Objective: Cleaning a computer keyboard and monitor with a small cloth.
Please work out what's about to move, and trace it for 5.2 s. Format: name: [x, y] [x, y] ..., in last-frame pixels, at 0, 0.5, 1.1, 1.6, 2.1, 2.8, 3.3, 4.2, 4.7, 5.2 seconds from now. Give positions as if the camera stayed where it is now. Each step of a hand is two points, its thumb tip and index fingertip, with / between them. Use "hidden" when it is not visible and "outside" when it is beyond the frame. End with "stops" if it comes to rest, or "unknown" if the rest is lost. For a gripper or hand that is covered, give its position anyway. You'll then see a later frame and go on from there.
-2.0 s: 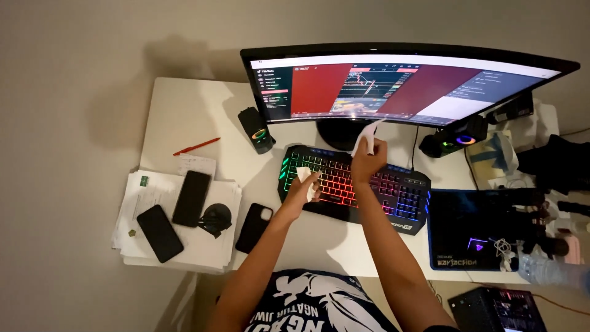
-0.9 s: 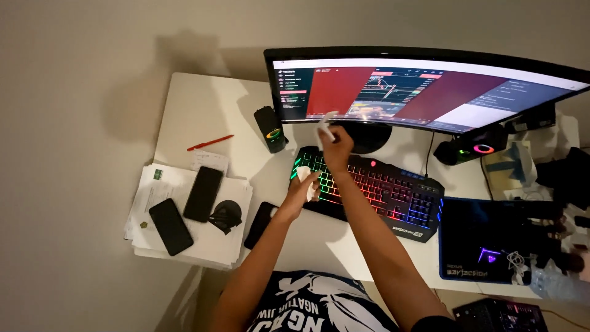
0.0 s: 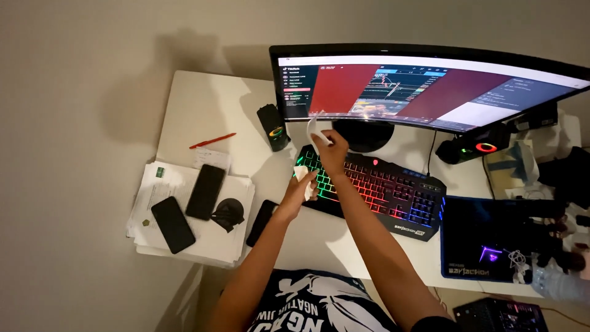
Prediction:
folded white tissue: [315, 132] [346, 127] [320, 125] [396, 126] [430, 137] [338, 123] [305, 129] [348, 164] [349, 166] [350, 168]
crumpled white tissue: [303, 178] [303, 177] [305, 178] [339, 177] [350, 179] [306, 178] [303, 176] [323, 165] stops
left hand: [315, 173]/[311, 179] [316, 172]/[313, 178] [319, 173]/[315, 179] [354, 174]/[350, 178] [365, 176]/[360, 180] [320, 173]/[317, 179] [316, 172]/[312, 177] [345, 168]/[340, 169] [342, 165]/[337, 171] [343, 167]/[337, 173]
right hand: [314, 135]/[318, 135] [343, 127]/[347, 132] [327, 132]/[330, 132] [401, 129]/[402, 135] [430, 142]/[432, 148] [334, 124]/[337, 129] [307, 136]/[311, 136] [351, 170]/[352, 163] [355, 170]/[351, 168] [357, 168]/[353, 165]

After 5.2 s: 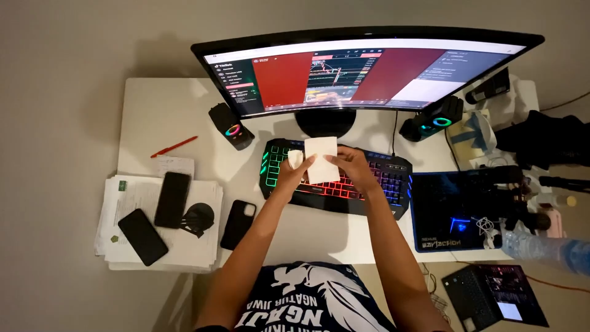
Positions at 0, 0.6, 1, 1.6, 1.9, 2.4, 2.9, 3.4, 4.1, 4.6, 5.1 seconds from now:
folded white tissue: [322, 159] [321, 161] [321, 160] [318, 164] [315, 160] [310, 152] [311, 164] [352, 129] [328, 122] [348, 122] [299, 125]
crumpled white tissue: [296, 160] [293, 158] [291, 159] [291, 157] [287, 158] [281, 160] [285, 163] [288, 168] [293, 173] [293, 175] [276, 172]
left hand: [314, 158]/[310, 165] [309, 155]/[308, 160] [313, 159]/[309, 156] [311, 154]/[308, 159] [306, 154]/[303, 159] [301, 156]/[299, 158] [303, 165]/[305, 154] [303, 166]/[305, 156] [308, 172]/[311, 164] [306, 174]/[310, 169] [289, 168]/[289, 173]
right hand: [327, 157]/[324, 155] [336, 157]/[328, 155] [337, 146]/[323, 146] [321, 152]/[319, 152] [318, 154]/[316, 151] [319, 162]/[312, 154] [310, 166]/[307, 160] [350, 126]/[355, 125] [329, 120]/[331, 122] [348, 118]/[349, 123] [298, 122]/[300, 123]

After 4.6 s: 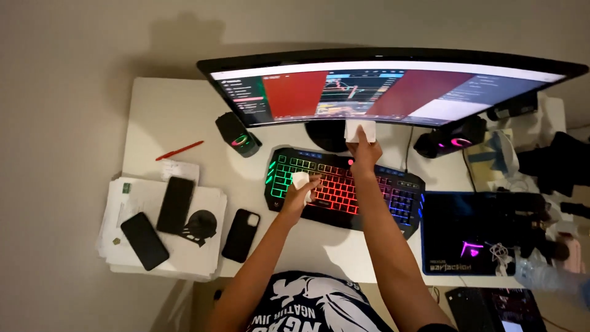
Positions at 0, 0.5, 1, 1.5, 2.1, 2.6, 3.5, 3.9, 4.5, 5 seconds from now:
folded white tissue: [360, 131] [311, 130] [293, 132] [322, 129] [358, 130] [371, 131] [321, 131] [299, 130] [318, 128] [354, 129]
crumpled white tissue: [301, 183] [285, 179] [280, 177] [300, 177] [327, 175] [329, 176] [288, 180] [280, 179] [290, 180] [317, 178]
left hand: [315, 182]/[319, 177] [298, 175]/[299, 181] [293, 173]/[294, 176] [314, 175]/[316, 177] [342, 173]/[341, 176] [344, 174]/[343, 178] [301, 177]/[302, 180] [292, 176]/[292, 180] [303, 177]/[303, 180] [332, 176]/[331, 180]
right hand: [361, 127]/[361, 132] [310, 128]/[311, 129] [292, 129]/[293, 131] [321, 127]/[321, 128] [358, 127]/[357, 130] [372, 127]/[371, 129] [320, 127]/[322, 127] [298, 126]/[300, 127] [316, 125]/[317, 126] [354, 125]/[354, 127]

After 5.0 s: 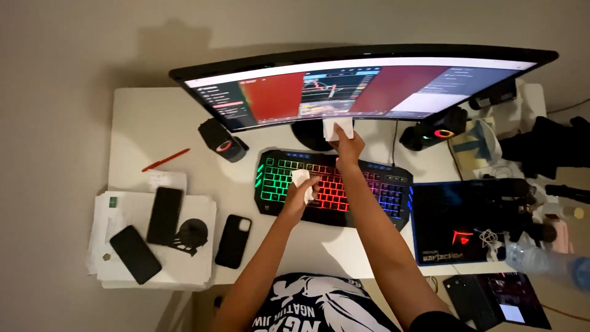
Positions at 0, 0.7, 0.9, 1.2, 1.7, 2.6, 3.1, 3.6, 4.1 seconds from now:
folded white tissue: [337, 128] [367, 136] [356, 153] [353, 172] [345, 186] [330, 195] [326, 193] [322, 193] [324, 188]
crumpled white tissue: [301, 181] [317, 175] [307, 172] [304, 175] [302, 183] [299, 191] [300, 191] [292, 186] [294, 188]
left hand: [316, 178]/[316, 182] [332, 173]/[330, 178] [323, 170]/[318, 176] [320, 173]/[321, 175] [320, 182]/[317, 189] [317, 192]/[320, 187] [321, 196]/[317, 195] [312, 184]/[308, 187] [314, 189]/[310, 191]
right hand: [336, 125]/[337, 127] [367, 133]/[369, 133] [358, 156]/[356, 149] [355, 176]/[357, 174] [345, 189]/[344, 180] [341, 191]/[333, 180] [333, 191]/[328, 191] [330, 195]/[329, 197] [331, 187]/[331, 194]

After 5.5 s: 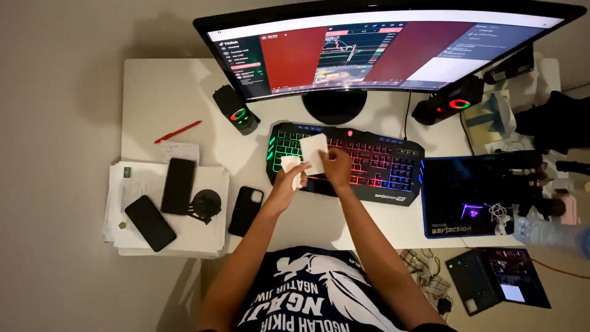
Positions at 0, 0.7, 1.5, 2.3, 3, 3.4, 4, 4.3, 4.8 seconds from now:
folded white tissue: [314, 153] [309, 156] [314, 158] [325, 156] [330, 150] [336, 142] [346, 146] [319, 151] [330, 147]
left hand: [303, 165]/[310, 172] [308, 164]/[305, 178] [305, 165]/[304, 174] [303, 165]/[296, 178] [304, 166]/[293, 179] [304, 165]/[292, 179] [306, 165]/[295, 175] stops
right hand: [320, 151]/[325, 154] [315, 156]/[320, 159] [321, 155]/[325, 158] [331, 153]/[337, 156] [336, 147]/[342, 149] [342, 139]/[346, 143] [354, 144]/[358, 149] [325, 149]/[332, 153] [336, 145]/[339, 148]

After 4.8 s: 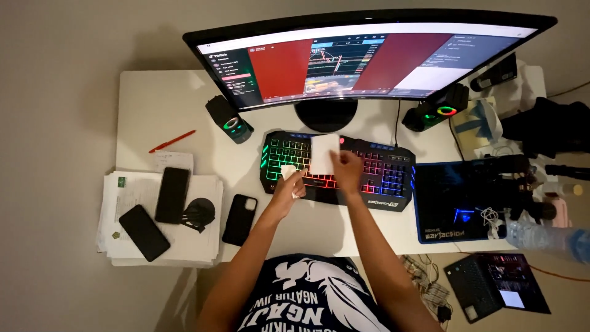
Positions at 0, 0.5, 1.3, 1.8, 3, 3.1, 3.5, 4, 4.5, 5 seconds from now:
folded white tissue: [324, 154] [346, 162] [354, 160] [334, 166] [318, 166] [317, 172] [353, 159] [341, 165] [311, 156] [352, 153]
right hand: [331, 151]/[334, 155] [351, 160]/[356, 164] [361, 158]/[364, 163] [338, 165]/[345, 169] [325, 164]/[330, 165] [321, 171]/[326, 172] [358, 157]/[363, 159] [345, 164]/[352, 166] [317, 156]/[323, 158] [358, 152]/[363, 156]

